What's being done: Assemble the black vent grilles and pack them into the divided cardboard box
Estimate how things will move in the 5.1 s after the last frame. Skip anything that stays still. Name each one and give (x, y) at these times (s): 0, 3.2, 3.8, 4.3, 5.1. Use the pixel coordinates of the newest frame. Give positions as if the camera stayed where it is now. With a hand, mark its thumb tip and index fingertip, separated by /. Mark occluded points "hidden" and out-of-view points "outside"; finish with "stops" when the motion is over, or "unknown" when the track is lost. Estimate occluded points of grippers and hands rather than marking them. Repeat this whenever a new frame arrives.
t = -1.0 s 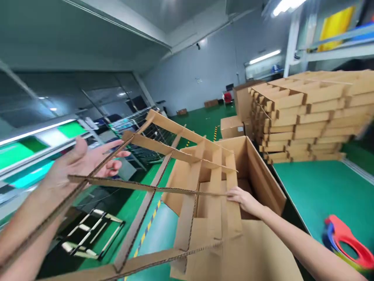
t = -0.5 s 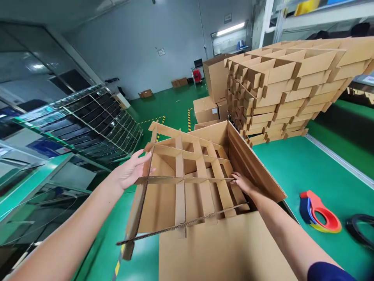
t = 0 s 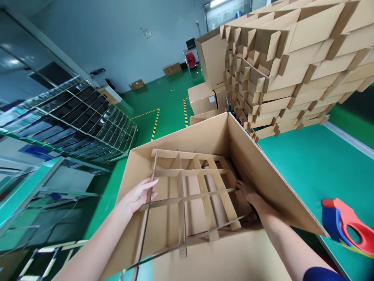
cardboard divider grid: (190, 201) hidden (225, 205) stops

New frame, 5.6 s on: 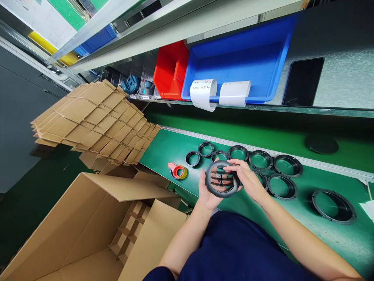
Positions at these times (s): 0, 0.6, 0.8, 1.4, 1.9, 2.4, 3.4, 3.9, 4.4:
black round vent grille: (222, 179) (225, 180) (225, 182) (224, 180) (231, 178) (221, 187) (220, 189) (220, 196) (220, 193)
left hand: (203, 169)/(219, 160) (207, 169)/(220, 161) (208, 171)/(220, 162) (213, 174)/(212, 161) (223, 180)/(209, 159) (197, 191)/(214, 160) (195, 200)/(215, 166) (196, 232)/(207, 172) (202, 212)/(216, 173)
right hand: (237, 171)/(224, 170) (236, 179)/(228, 172) (236, 182)/(229, 174) (229, 198)/(229, 176) (246, 176)/(229, 176) (239, 181)/(223, 183) (221, 184)/(221, 185) (225, 193)/(220, 194) (227, 192)/(220, 194)

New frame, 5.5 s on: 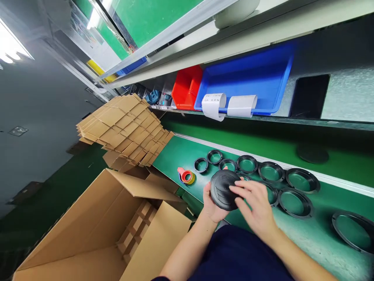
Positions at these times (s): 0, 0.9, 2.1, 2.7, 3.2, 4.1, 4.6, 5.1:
black round vent grille: (226, 190) (233, 194) (344, 220) (352, 219) (357, 220) stops
black round vent grille: (311, 153) (311, 153) (311, 153) (311, 153) (281, 117) (333, 267) (333, 263) (286, 203)
left hand: (211, 181)/(226, 170) (213, 181)/(232, 173) (253, 186)/(255, 187) (243, 188)/(240, 186) (243, 166)/(241, 162) (223, 193)/(242, 177) (225, 190)/(246, 178) (238, 182)/(256, 185)
right hand: (235, 199)/(229, 189) (254, 183)/(236, 185) (326, 216)/(370, 212) (336, 185)/(349, 182) (266, 151)/(270, 158) (271, 195)/(249, 193) (285, 199)/(260, 190) (254, 225)/(256, 187)

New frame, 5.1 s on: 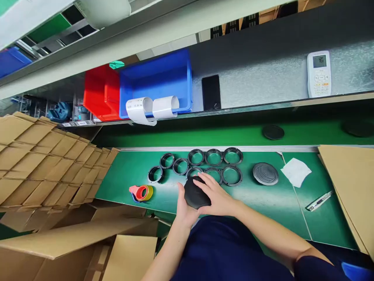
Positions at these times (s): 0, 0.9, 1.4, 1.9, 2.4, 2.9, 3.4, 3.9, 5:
black round vent grille: (197, 193) (205, 181) (213, 181) (234, 184) (240, 181) (233, 177) (239, 181) stops
black round vent grille: (273, 132) (273, 132) (273, 132) (273, 132) (273, 132) (273, 132) (249, 128) (194, 169) (197, 196)
left hand: (181, 183)/(198, 179) (185, 170)/(205, 171) (197, 175)/(210, 178) (196, 187)/(202, 189) (197, 189)/(201, 189) (196, 188)/(198, 186) (198, 180)/(198, 180) (178, 168)/(191, 161) (172, 183)/(198, 172)
right hand: (197, 217)/(194, 182) (215, 175)/(202, 173) (213, 195)/(215, 168) (229, 193)/(233, 173) (231, 187)/(240, 170) (230, 174)/(234, 162) (251, 131)/(253, 134) (210, 169)/(206, 169) (211, 176)/(199, 185)

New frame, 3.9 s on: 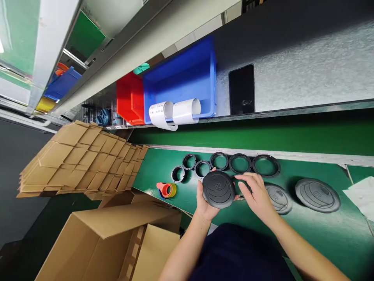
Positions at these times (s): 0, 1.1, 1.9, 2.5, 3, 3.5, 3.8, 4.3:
black round vent grille: (219, 189) (223, 232) (261, 163) (262, 161) (268, 166) stops
black round vent grille: outside outside outside outside outside (294, 132) (235, 174) (218, 230)
left hand: (200, 181)/(214, 171) (194, 202)/(223, 188) (220, 182)/(229, 183) (217, 188)/(219, 186) unknown
right hand: (237, 187)/(232, 183) (241, 203)/(224, 207) (252, 175)/(260, 153) (251, 162)/(256, 149) unknown

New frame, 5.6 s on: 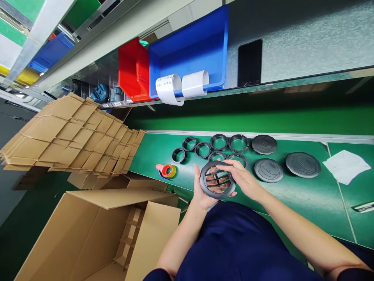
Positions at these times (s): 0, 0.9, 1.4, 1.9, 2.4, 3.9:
black round vent grille: (217, 180) (211, 175) (211, 180) (209, 179) (207, 184) (235, 162)
left hand: (197, 166)/(220, 164) (179, 179)/(204, 162) (180, 192)/(204, 167) (179, 187)/(202, 169) (180, 174)/(203, 165) (210, 171)/(222, 175)
right hand: (232, 172)/(218, 168) (221, 185)/(220, 182) (219, 187)/(217, 181) (218, 187)/(217, 185) (223, 197)/(220, 171) (228, 170)/(232, 151)

